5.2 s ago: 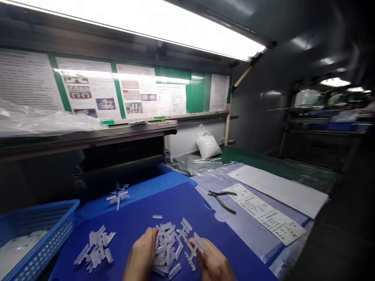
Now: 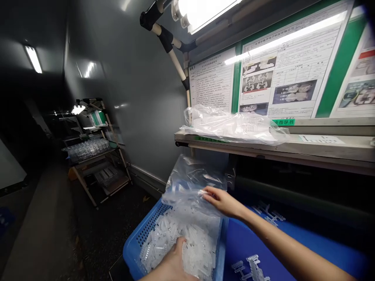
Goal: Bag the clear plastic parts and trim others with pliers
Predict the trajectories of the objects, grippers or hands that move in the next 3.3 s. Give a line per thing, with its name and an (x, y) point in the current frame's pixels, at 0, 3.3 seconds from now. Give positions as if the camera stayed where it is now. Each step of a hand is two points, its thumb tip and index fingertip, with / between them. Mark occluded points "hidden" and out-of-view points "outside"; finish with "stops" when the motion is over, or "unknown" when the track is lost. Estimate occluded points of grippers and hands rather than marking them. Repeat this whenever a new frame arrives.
left hand: outside/(184, 238) (184, 206)/(183, 196)

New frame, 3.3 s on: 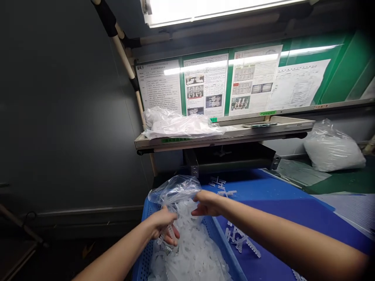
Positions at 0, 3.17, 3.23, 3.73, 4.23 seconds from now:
clear plastic bag: (175, 197) (278, 274) (273, 272) (260, 249) (264, 253)
left hand: (177, 220)/(167, 209) (251, 277)/(262, 270) (242, 266)/(254, 257) (238, 239)/(237, 231) outside/(249, 280)
right hand: (190, 197)/(190, 198) outside outside (264, 274)/(267, 274) (250, 211)/(250, 214)

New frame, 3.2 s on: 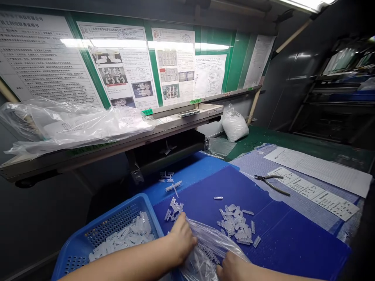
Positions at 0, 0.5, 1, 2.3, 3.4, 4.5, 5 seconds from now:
clear plastic bag: (208, 251) (197, 239) (199, 241) (195, 252) (201, 251) (206, 254) (206, 254)
handful of clear plastic parts: hidden hidden hidden hidden hidden (132, 273) (178, 231)
left hand: (185, 264)/(195, 244) (179, 239)/(179, 228) outside/(191, 276) (119, 260)/(120, 247) (197, 225)/(195, 227) (129, 255)/(132, 250) (173, 217)/(173, 208)
right hand: outside (201, 264)/(204, 259) (187, 202)/(190, 202) (130, 251)/(138, 238) (213, 224)/(205, 226) unknown

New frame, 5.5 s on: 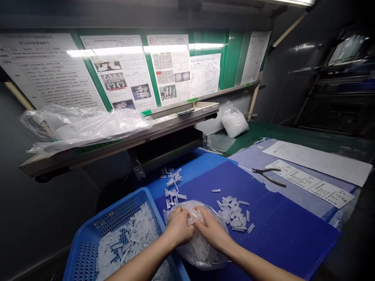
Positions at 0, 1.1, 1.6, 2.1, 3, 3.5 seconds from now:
clear plastic bag: (198, 240) (189, 232) (203, 225) stops
handful of clear plastic parts: hidden hidden hidden (130, 275) (188, 202) (189, 208)
left hand: (191, 224)/(192, 217) (123, 231)/(133, 232) (123, 274)/(119, 257) (128, 264)/(131, 256) (186, 199)/(184, 190) (188, 205)/(186, 199)

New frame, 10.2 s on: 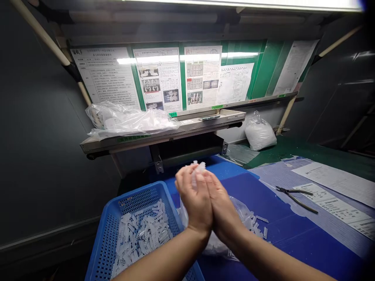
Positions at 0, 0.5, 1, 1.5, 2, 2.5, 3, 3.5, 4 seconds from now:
clear plastic bag: (217, 229) (217, 229) (208, 219) (208, 213) stops
handful of clear plastic parts: (197, 175) (202, 203) hidden hidden hidden hidden hidden hidden hidden
handful of clear plastic parts: hidden hidden hidden hidden (144, 274) (139, 243) (161, 186) (211, 189) (199, 195)
left hand: (195, 177)/(197, 169) (199, 198)/(200, 197) unknown
right hand: (204, 177)/(195, 172) (202, 201)/(201, 204) (212, 193)/(214, 196) (144, 223)/(145, 214) (147, 277)/(152, 265) (145, 226)/(139, 233) (168, 176)/(160, 178) (216, 180)/(208, 180) (201, 187)/(196, 187)

